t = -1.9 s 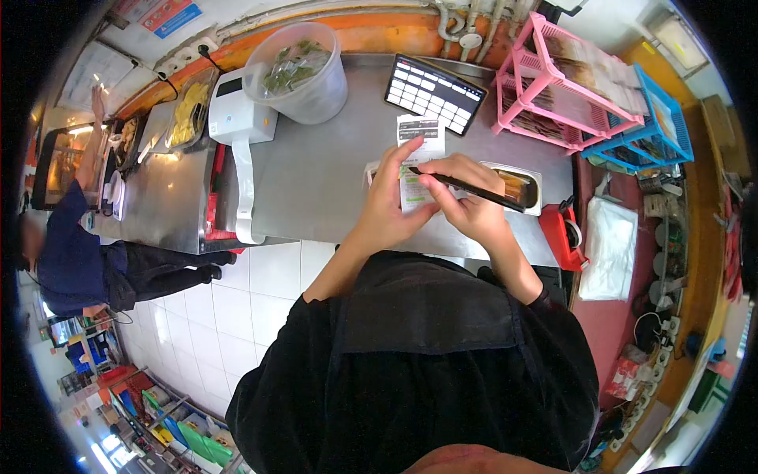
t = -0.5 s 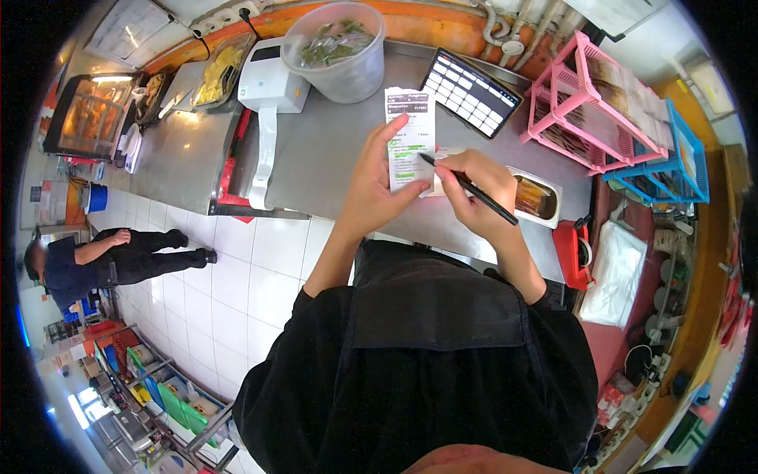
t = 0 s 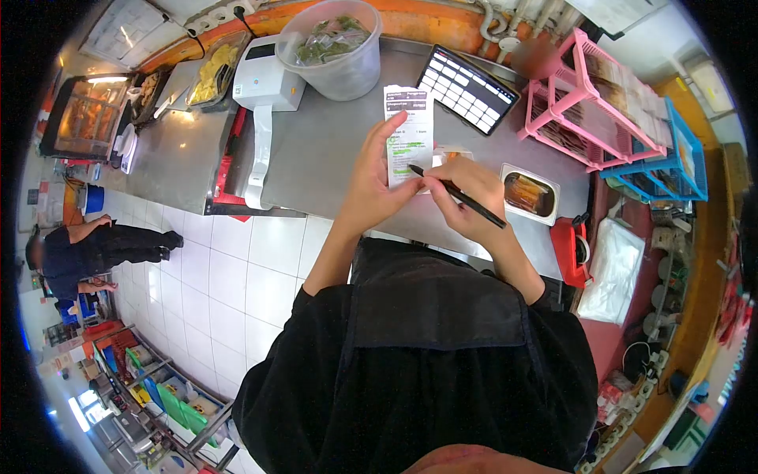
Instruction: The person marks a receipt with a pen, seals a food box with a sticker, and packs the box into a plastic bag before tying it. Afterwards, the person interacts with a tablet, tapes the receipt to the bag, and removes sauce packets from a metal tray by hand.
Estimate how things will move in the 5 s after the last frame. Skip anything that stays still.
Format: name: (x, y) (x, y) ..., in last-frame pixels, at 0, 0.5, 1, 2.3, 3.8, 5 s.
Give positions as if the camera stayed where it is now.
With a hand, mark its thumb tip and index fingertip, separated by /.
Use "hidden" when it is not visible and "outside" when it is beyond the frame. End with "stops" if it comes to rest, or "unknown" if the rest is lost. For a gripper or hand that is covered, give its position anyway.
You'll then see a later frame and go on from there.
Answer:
white paper receipt: (409, 136) (351, 149) (333, 164) (387, 178) (338, 148) (344, 150)
black pen: (458, 196) (431, 187) (409, 172) (449, 231) hidden hidden
white and red food box: (441, 162) (441, 162) (441, 162) (441, 162) (441, 162) (419, 166)
left hand: (423, 180)/(406, 114) (370, 177)/(345, 132) (353, 187)/(326, 149) (410, 222)/(393, 154) (339, 147)/(327, 126) (393, 166)/(383, 151)
right hand: (436, 177)/(441, 172) (433, 192)/(438, 187) (414, 183)/(409, 164) (414, 226)/(415, 217) (590, 229)/(592, 230) (450, 170)/(452, 153)

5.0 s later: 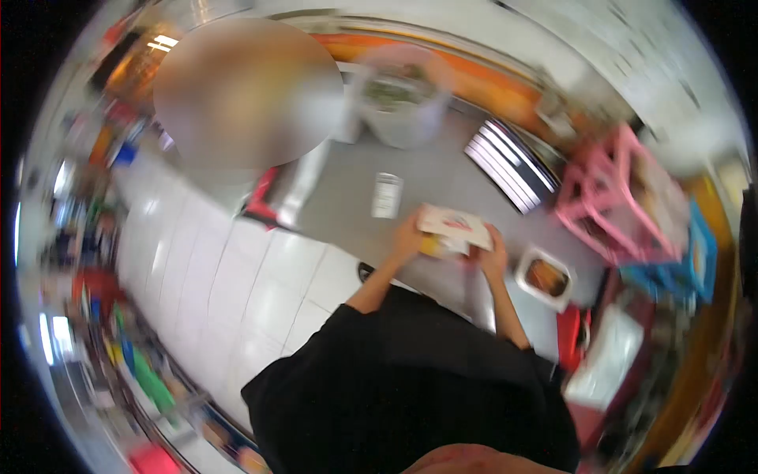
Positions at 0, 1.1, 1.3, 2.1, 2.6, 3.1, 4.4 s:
left hand: (431, 227)/(425, 209) (415, 246)/(417, 226) (417, 239)/(411, 222) (422, 233)/(417, 229) (422, 228)/(417, 227) (423, 222)/(412, 224) (418, 257)/(440, 220)
right hand: (481, 241)/(487, 226) (466, 257)/(471, 236) (470, 257)/(473, 236) (481, 240)/(483, 235) (481, 238)/(484, 234) (481, 240)/(484, 235) (466, 265)/(450, 235)

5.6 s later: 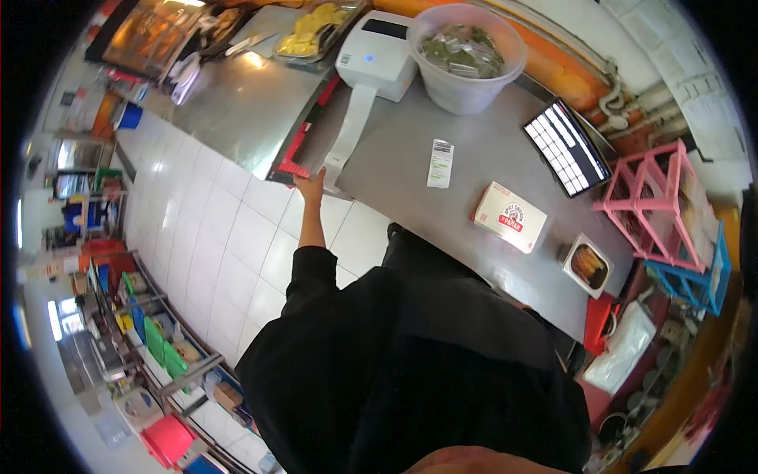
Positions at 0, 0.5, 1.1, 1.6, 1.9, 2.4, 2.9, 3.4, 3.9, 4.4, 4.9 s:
white paper receipt: (441, 164) (441, 164) (441, 164) (441, 164) (441, 164) (441, 164) (441, 164) (441, 164) (446, 176) (529, 228) (522, 229)
small white sticker: hidden (333, 164) (329, 150) (331, 152) (332, 157) (340, 144) (431, 188) (505, 284) (556, 286) (564, 238) (537, 200)
left hand: (323, 173)/(292, 174) (324, 182)/(328, 175) (326, 169)/(333, 153) (327, 174)/(336, 150) (329, 172)/(339, 150) (333, 161)/(344, 148) (361, 179)/(352, 147) (454, 167)/(450, 143) (452, 178)/(449, 158) (534, 237)/(532, 209) (533, 236)/(527, 211)
right hand: (482, 319)/(476, 311) (346, 188)/(347, 171) (333, 143)/(334, 142) (329, 149)/(332, 145) (333, 149)/(338, 144) (343, 139)/(342, 136) (441, 191)/(448, 191) (502, 296)/(508, 291) (556, 286)/(561, 286) (564, 245)/(568, 242) (538, 202)/(545, 197)

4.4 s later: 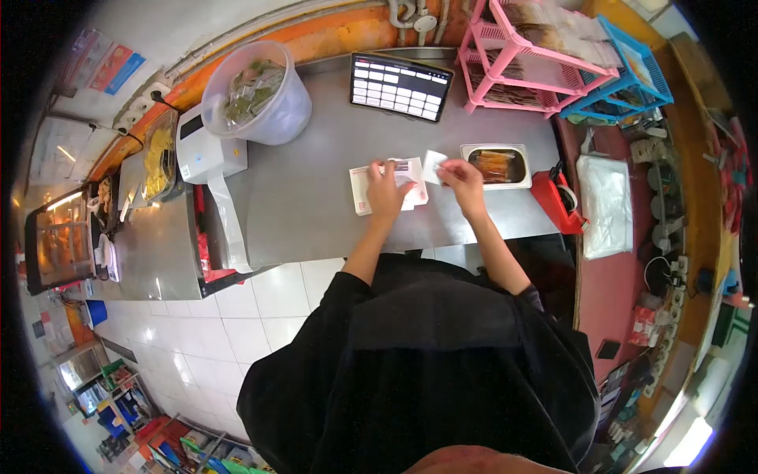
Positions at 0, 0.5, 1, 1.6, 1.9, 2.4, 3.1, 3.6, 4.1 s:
small white sticker: (434, 167) (392, 154) (395, 157) (398, 165) stops
large clear plastic bag: hidden hidden hidden hidden hidden hidden (596, 222) (601, 194) (652, 173)
left hand: (415, 186)/(392, 165) (413, 186)/(387, 171) (412, 188)/(394, 168) (363, 64)/(349, 49) (357, 64)/(357, 51) (343, 80)/(327, 73) (410, 172)/(394, 159) (400, 207)/(383, 195) (544, 201)/(515, 140)
right hand: (440, 172)/(442, 166) (395, 155)/(401, 144) (402, 150)/(404, 140) (436, 160)/(445, 131) (528, 218)/(542, 201) (623, 230)/(626, 221) (600, 201)/(600, 204) (629, 191)/(626, 189) (629, 160)/(631, 154)

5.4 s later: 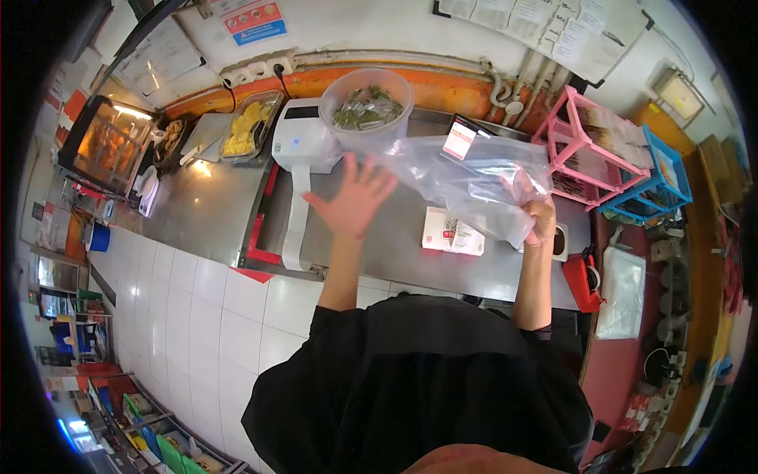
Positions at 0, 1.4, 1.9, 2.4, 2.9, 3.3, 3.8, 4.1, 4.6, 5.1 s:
white paper receipt: (462, 235) (462, 235) (462, 235) (462, 235) (462, 235) (462, 235) (462, 235) (462, 235) (453, 180) (448, 217)
white and red food box: (454, 232) (454, 232) (454, 232) (454, 232) (454, 232) (454, 232) (454, 232) (454, 232) (444, 196) (429, 240)
large clear plastic bag: (471, 180) (363, 246) (372, 238) (386, 259) (387, 250) (368, 236) (392, 214) (352, 219) (386, 239) (398, 245)
left hand: (325, 191)/(354, 156) (393, 237)/(395, 238) (333, 236)/(325, 239) (347, 254)/(345, 256) (370, 238)/(353, 241) (298, 211)/(296, 210) (354, 256)/(344, 230) (305, 243)/(292, 215) (350, 254)/(341, 224) (372, 263)/(370, 230)
right hand: (526, 215)/(519, 165) (381, 253)/(394, 213) (434, 226)/(426, 214) (414, 265)/(421, 237) (422, 225)/(411, 188) (434, 250)/(422, 218) (446, 213)/(448, 186) (427, 224)/(408, 184) (436, 210)/(455, 153) (426, 251)/(398, 225)

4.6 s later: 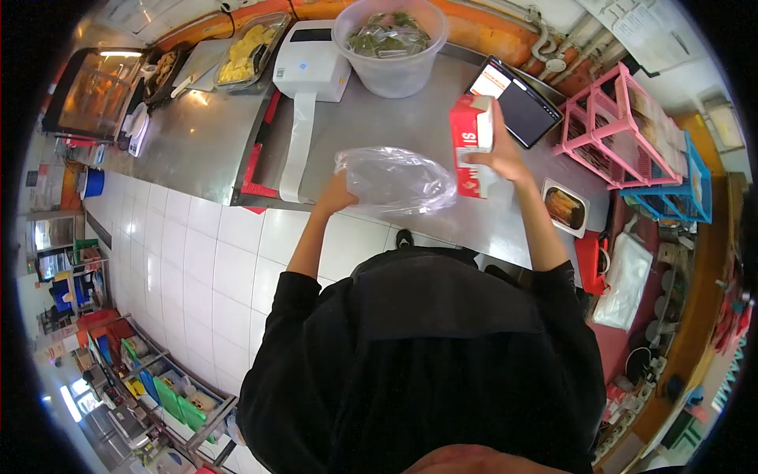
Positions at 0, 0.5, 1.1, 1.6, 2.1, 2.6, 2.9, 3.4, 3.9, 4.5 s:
white paper receipt: (486, 130) (487, 181) (487, 212) hidden hidden hidden hidden hidden hidden hidden
white and red food box: (473, 146) (446, 188) (445, 201) (460, 205) stops
large clear plastic bag: (397, 180) (408, 187) (435, 199) (443, 187) (452, 174) (455, 177) (446, 177) (451, 176) (474, 188) (474, 188)
small crumpled clear plastic bag: hidden hidden hidden hidden (660, 332) (660, 332) (665, 333) (668, 336) (696, 319) (636, 244)
left hand: (356, 194)/(348, 161) (378, 205)/(380, 168) (414, 211)/(409, 186) (409, 199)/(415, 171) (434, 180)/(425, 159) (443, 177)/(434, 156) (430, 180)/(420, 158) (430, 189)/(422, 164) (631, 199)/(649, 181) (646, 261)/(652, 256)
right hand: (463, 161)/(493, 101) (442, 202)/(415, 169) (472, 255)/(468, 221) (665, 286)/(673, 277) (661, 342)/(660, 346) (668, 338)/(667, 338) (679, 341)/(679, 341) (680, 340)/(681, 340) (694, 327)/(692, 321) (668, 329)/(670, 337)

